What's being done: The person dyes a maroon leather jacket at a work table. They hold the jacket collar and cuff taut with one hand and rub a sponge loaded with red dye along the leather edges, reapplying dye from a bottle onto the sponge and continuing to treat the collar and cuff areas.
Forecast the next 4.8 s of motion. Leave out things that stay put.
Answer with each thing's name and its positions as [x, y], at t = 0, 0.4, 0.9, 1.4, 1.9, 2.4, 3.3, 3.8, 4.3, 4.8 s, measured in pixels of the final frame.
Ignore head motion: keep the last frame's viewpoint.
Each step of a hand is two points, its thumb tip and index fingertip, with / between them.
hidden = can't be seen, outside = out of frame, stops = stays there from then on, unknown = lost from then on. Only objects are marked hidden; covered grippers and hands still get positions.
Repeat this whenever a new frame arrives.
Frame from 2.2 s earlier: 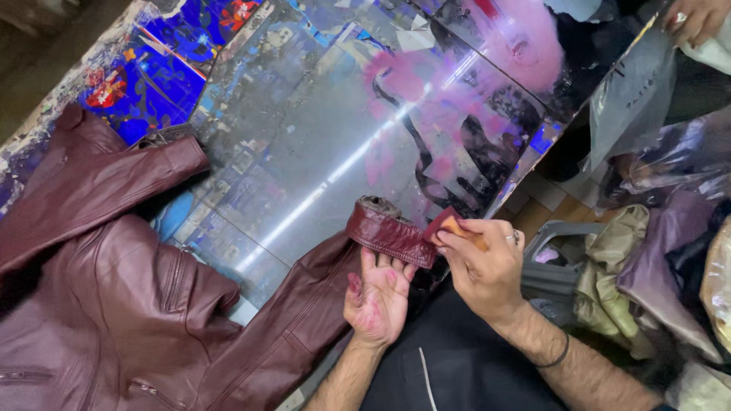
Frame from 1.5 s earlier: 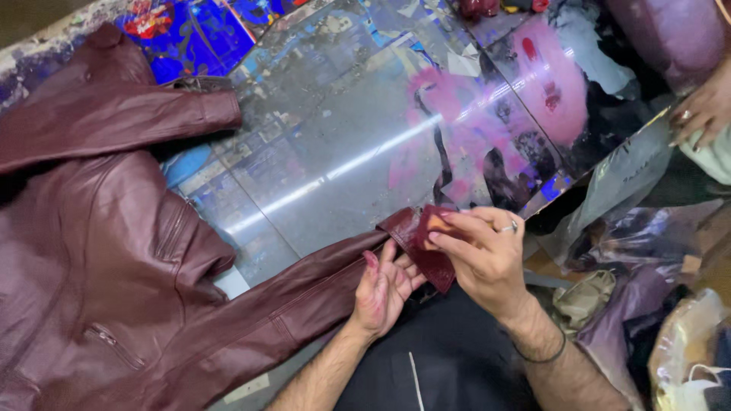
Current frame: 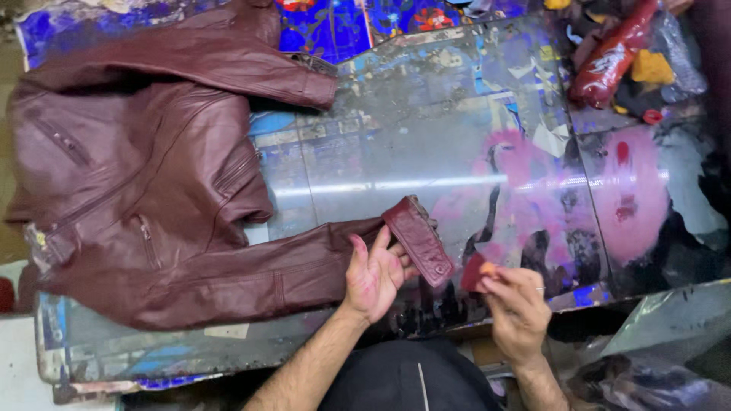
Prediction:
maroon leather jacket: [154, 177] [154, 168] [147, 174] [134, 175] [141, 176] [135, 186] [145, 171] [150, 173] [157, 163] [157, 163]
orange sponge soaked with red dye: [480, 272] [548, 220] [532, 213] [527, 218] [527, 222] [525, 220] [521, 212] [518, 220] [534, 210] [616, 209]
left hand: [349, 234]/[406, 211] [331, 222]/[360, 213] [320, 236]/[304, 214] [220, 286]/[219, 280] [276, 278]/[260, 253] [217, 315]/[206, 307] [216, 349]/[219, 334] [143, 404]/[142, 387] [323, 251]/[322, 229] [352, 139]/[338, 108]
right hand: [485, 287]/[488, 278] [547, 230]/[574, 213] [531, 224]/[560, 204] [531, 233]/[554, 215] [532, 238]/[554, 221] [531, 232]/[552, 217] [527, 216]/[543, 205] [524, 212]/[530, 202] [540, 217]/[575, 201] [590, 204]/[664, 187]

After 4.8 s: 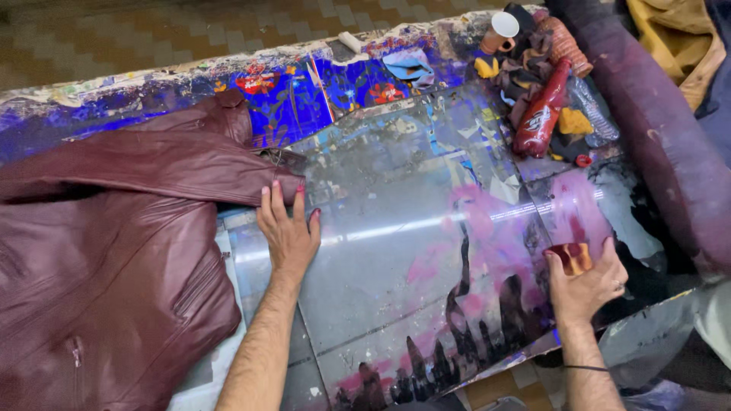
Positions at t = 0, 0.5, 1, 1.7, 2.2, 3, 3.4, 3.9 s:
maroon leather jacket: [108, 251] [108, 251] [108, 251] [108, 251] [109, 279] [119, 286] [97, 298] [89, 291]
stained light blue cloth: [409, 66] [403, 58] [421, 113] [430, 161] [448, 114] [451, 133] stops
left hand: [318, 213]/[302, 187] [324, 220]/[309, 197] [324, 219]/[311, 196] [316, 208]/[285, 188] [297, 249]/[278, 234] [241, 311]/[210, 305] [232, 292]/[228, 287] [241, 175]/[218, 145]
right hand: [546, 251]/[604, 232] [412, 75]/[415, 49] [430, 103]/[448, 107] [446, 177]/[435, 168] [424, 141]/[453, 108] [382, 235]/[399, 207] [357, 184]/[377, 149] [271, 59]/outside

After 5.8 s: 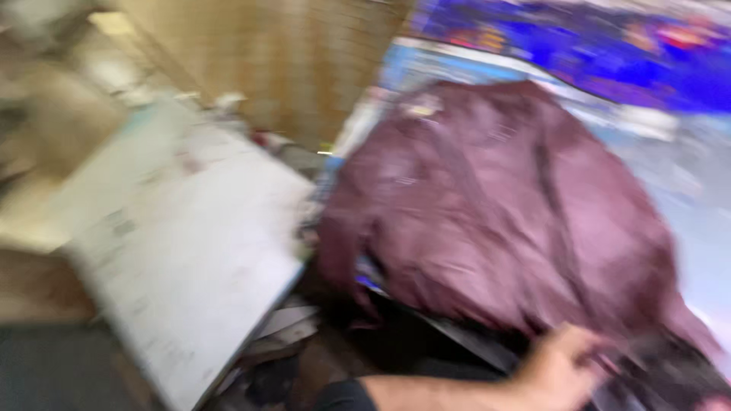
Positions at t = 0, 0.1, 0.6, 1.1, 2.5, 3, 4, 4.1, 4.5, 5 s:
maroon leather jacket: [491, 211] [488, 214] [481, 221] [495, 222] [531, 230] [504, 222] [490, 215] [489, 215] [503, 220] [484, 223]
left hand: [604, 357]/[604, 345] [595, 365]/[600, 369] [604, 377]/[606, 349] [608, 362]/[632, 355] [637, 376]/[669, 371] [644, 391]/[661, 369] [713, 398]/[709, 364] [709, 395]/[708, 363] outside/[724, 379] [712, 369]/[678, 338]
right hand: [674, 378]/[684, 362] outside outside/[708, 405] outside/[714, 398] outside outside outside outside outside outside

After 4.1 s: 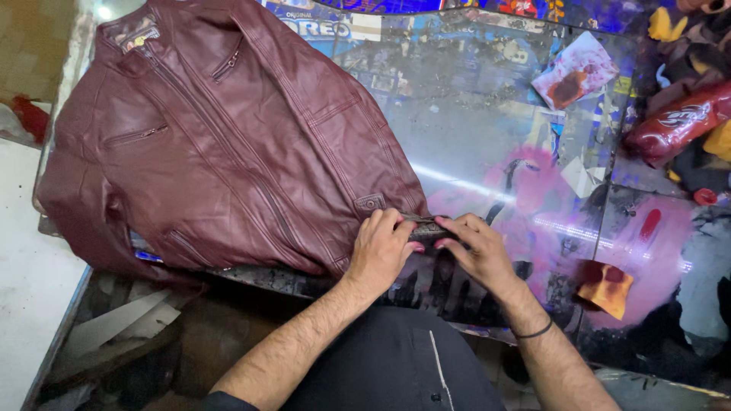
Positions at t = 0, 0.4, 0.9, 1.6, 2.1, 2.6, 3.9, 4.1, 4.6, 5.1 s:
maroon leather jacket: [223, 143] [226, 145] [228, 152] [229, 152] [254, 155] [312, 167] [245, 152] stops
orange sponge soaked with red dye: [604, 287] [604, 287] [604, 287] [604, 287] [604, 287] [654, 274] [498, 260] [504, 237] [487, 223] [487, 221]
left hand: [420, 248]/[415, 225] [435, 258]/[422, 233] [432, 227]/[415, 211] [416, 208]/[404, 203] [413, 216]/[402, 211] [423, 224]/[416, 215] [449, 223]/[448, 211] [449, 227]/[454, 219] [445, 223]/[451, 214] [444, 223]/[448, 214]
right hand: [444, 245]/[440, 220] [458, 236]/[461, 224] [463, 212]/[469, 190] [436, 198]/[455, 178] [573, 287]/[621, 282] [642, 280]/[651, 270] [497, 274]/[512, 257] [480, 250]/[490, 236] [479, 237]/[480, 221] [477, 236]/[477, 219]

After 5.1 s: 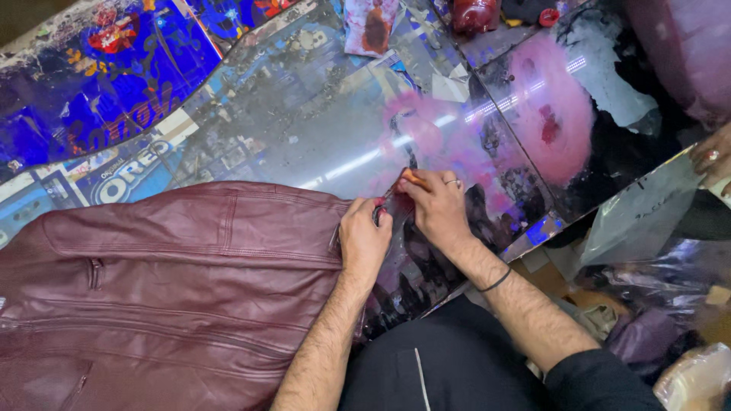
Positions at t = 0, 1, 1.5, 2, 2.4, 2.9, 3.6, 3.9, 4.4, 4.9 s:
orange sponge soaked with red dye: [410, 180] [419, 199] [396, 191] [383, 213] [400, 199] [397, 199] [392, 179] [377, 203] [387, 178] [378, 192]
left hand: [382, 211]/[379, 200] [372, 212]/[372, 196] [365, 217]/[357, 185] [359, 213]/[347, 183] [359, 216]/[344, 181] [353, 215]/[338, 181] [350, 215]/[334, 180] [348, 214]/[333, 180] [348, 213]/[333, 178] [358, 216]/[341, 179]
right hand: [416, 197]/[403, 184] [413, 218]/[414, 203] [396, 210]/[392, 198] [390, 224]/[382, 213] [396, 222]/[391, 210] [393, 225]/[388, 213] [392, 197]/[385, 186] [394, 220]/[379, 212] [393, 199]/[385, 191] [393, 204]/[382, 195]

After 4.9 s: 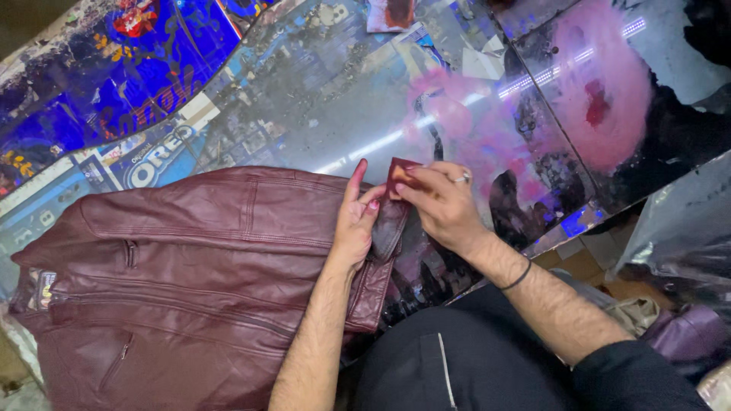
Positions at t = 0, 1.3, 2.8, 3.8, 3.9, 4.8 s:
orange sponge soaked with red dye: [403, 177] [416, 216] [399, 221] [403, 223] [396, 236] [390, 221]
left hand: [382, 200]/[365, 162] [396, 234]/[374, 188] [379, 218]/[353, 186] [364, 217]/[351, 192] [363, 214]/[347, 189] [373, 215]/[357, 190]
right hand: [419, 189]/[407, 181] [419, 226]/[413, 215] [419, 231]/[402, 230] [413, 236]/[403, 232] [408, 237]/[401, 236] [410, 232]/[391, 226]

